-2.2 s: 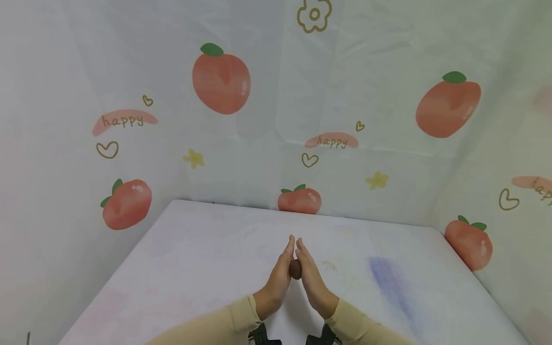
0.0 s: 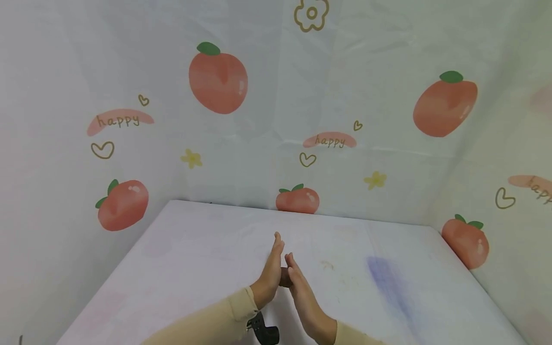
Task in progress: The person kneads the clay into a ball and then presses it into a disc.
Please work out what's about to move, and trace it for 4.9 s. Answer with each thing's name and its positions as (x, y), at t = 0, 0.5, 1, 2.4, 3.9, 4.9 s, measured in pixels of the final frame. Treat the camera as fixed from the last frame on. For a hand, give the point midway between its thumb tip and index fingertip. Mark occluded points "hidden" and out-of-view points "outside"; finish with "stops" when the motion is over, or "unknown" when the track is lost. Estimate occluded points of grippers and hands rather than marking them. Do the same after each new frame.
brown clay lump: (285, 277) (305, 274) (287, 274) (306, 273) (297, 278) (292, 275)
left hand: (279, 239) (296, 257) (284, 240) (297, 252) (290, 251) (288, 244)

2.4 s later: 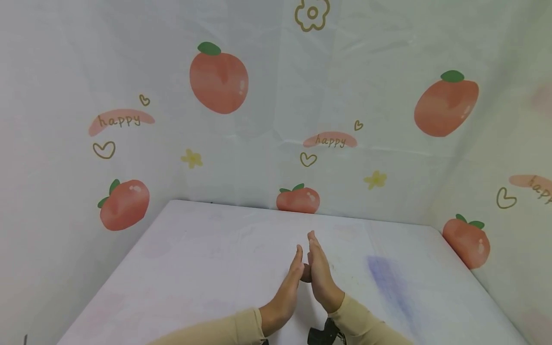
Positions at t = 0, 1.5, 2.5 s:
brown clay lump: (306, 273) (298, 278) (293, 275)
left hand: (297, 252) (291, 251) (288, 244)

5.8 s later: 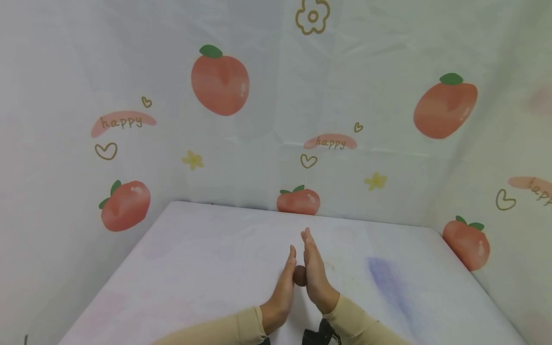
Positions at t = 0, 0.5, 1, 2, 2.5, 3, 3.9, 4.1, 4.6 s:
brown clay lump: (300, 276) (293, 277) (295, 278) (293, 274) (303, 276) (289, 276) (293, 276) (289, 275) (304, 276)
left hand: (291, 251) (285, 242) (286, 244) (283, 240) (293, 252) (277, 239) (280, 237) (275, 236) (292, 256)
right hand: (304, 233) (295, 246) (298, 244) (296, 244) (308, 233) (289, 247) (296, 249) (293, 251) (311, 232)

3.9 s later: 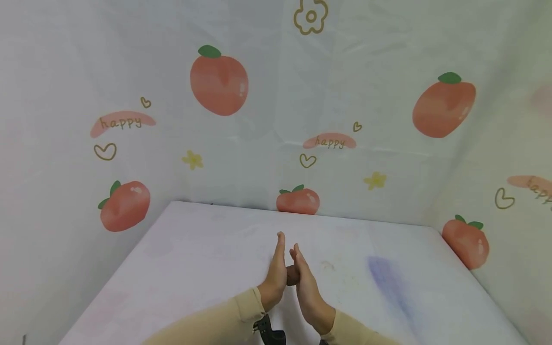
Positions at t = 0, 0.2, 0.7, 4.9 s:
left hand: (279, 236) (274, 235) (291, 255) (282, 246)
right hand: (295, 248) (292, 251) (310, 231) (302, 232)

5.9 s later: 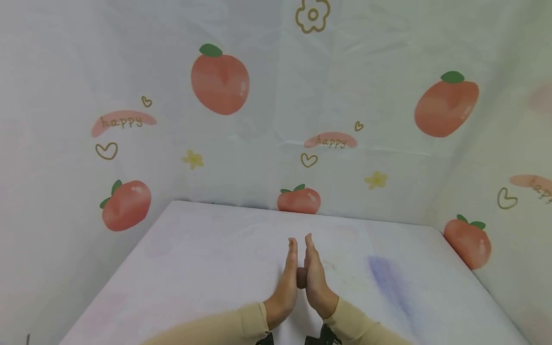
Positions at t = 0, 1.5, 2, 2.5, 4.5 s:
brown clay lump: (302, 278) (303, 277) (295, 275) (296, 282) (288, 275)
left hand: (289, 245) (291, 251) (280, 235) (283, 246) (273, 234)

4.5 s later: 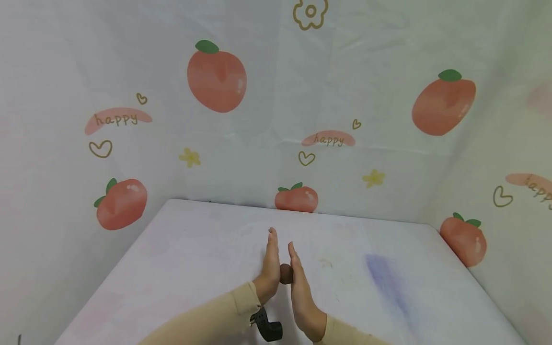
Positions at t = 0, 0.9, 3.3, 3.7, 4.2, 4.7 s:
brown clay lump: (285, 274) (293, 273) (291, 278) (294, 278) (297, 277) (305, 277)
left hand: (271, 233) (284, 241) (277, 239) (281, 239) (286, 239) (282, 256)
right hand: (289, 246) (299, 241) (288, 242) (295, 244) (299, 245) (307, 245)

